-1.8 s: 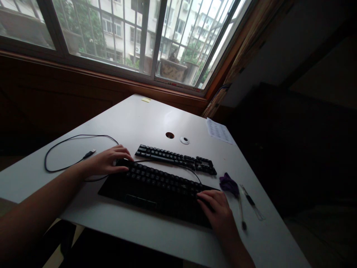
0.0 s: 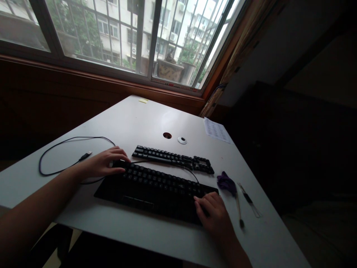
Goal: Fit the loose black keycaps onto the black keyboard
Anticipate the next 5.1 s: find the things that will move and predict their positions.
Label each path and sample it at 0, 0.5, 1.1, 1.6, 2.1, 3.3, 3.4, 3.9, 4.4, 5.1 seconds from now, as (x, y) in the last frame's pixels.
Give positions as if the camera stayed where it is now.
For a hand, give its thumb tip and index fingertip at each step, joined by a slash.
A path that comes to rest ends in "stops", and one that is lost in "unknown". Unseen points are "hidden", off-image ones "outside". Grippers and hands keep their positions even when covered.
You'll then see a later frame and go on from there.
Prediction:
right hand: (198, 202)/(195, 202) (201, 202)/(196, 198) (201, 203)/(195, 198) (203, 202)/(198, 199) (223, 194)/(222, 189) (204, 163)/(201, 158) (203, 162)/(200, 157) (201, 161)/(197, 156) (200, 155)/(199, 152) (195, 154)/(195, 153)

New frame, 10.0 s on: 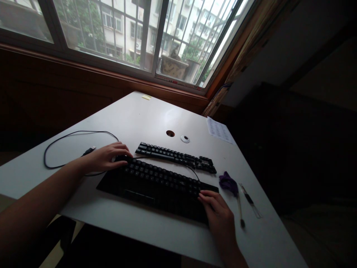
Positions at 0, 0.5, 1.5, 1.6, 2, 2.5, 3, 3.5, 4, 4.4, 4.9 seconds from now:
black keycap: (199, 194) (198, 195) (204, 201) (203, 200) (204, 199) (203, 200) stops
right hand: (202, 198)/(199, 199) (201, 199)/(199, 199) (206, 203)/(206, 200) (206, 203)/(206, 200) (208, 203)/(205, 200) (207, 203)/(204, 200) (205, 203)/(200, 203) (202, 207)/(201, 206) (207, 208)/(203, 201) (207, 208)/(204, 201) (227, 204)/(221, 197)

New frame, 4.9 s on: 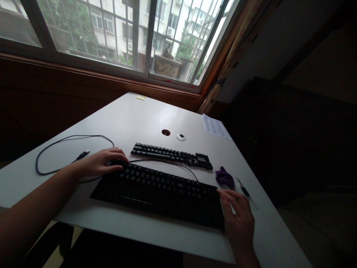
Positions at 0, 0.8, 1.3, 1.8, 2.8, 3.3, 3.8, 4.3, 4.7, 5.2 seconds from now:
black keycap: hidden (198, 155) (196, 153) (194, 150) (210, 197) (207, 199) (205, 198) stops
right hand: (224, 198)/(219, 193) (203, 157)/(199, 154) (200, 155)/(196, 152) (198, 151)/(194, 148) (214, 201)/(210, 195) (212, 204)/(208, 197) (210, 204)/(205, 199) (211, 203)/(205, 199) (209, 203)/(205, 200) (208, 203)/(205, 205)

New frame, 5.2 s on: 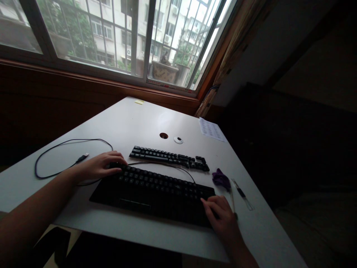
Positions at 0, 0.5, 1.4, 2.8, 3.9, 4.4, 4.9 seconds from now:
black keycap: hidden hidden hidden (198, 158) (195, 155) (208, 185) (207, 201)
left hand: (121, 170)/(126, 167) (121, 170)/(126, 167) (122, 180)/(131, 168) stops
right hand: (205, 204)/(203, 207) (209, 206)/(203, 198) (209, 206)/(204, 199) (203, 161)/(199, 157) (196, 155)/(193, 153) (212, 187)/(209, 182) (212, 205)/(208, 200)

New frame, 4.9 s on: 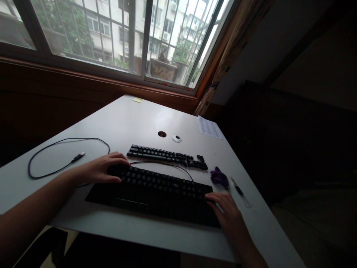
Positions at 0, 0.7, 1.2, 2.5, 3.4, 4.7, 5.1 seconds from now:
right hand: (211, 203)/(207, 198) (208, 205)/(204, 201) (212, 206)/(207, 199) (212, 205)/(207, 199) (213, 207)/(207, 198) (203, 158)/(198, 153) (203, 155)/(199, 151)

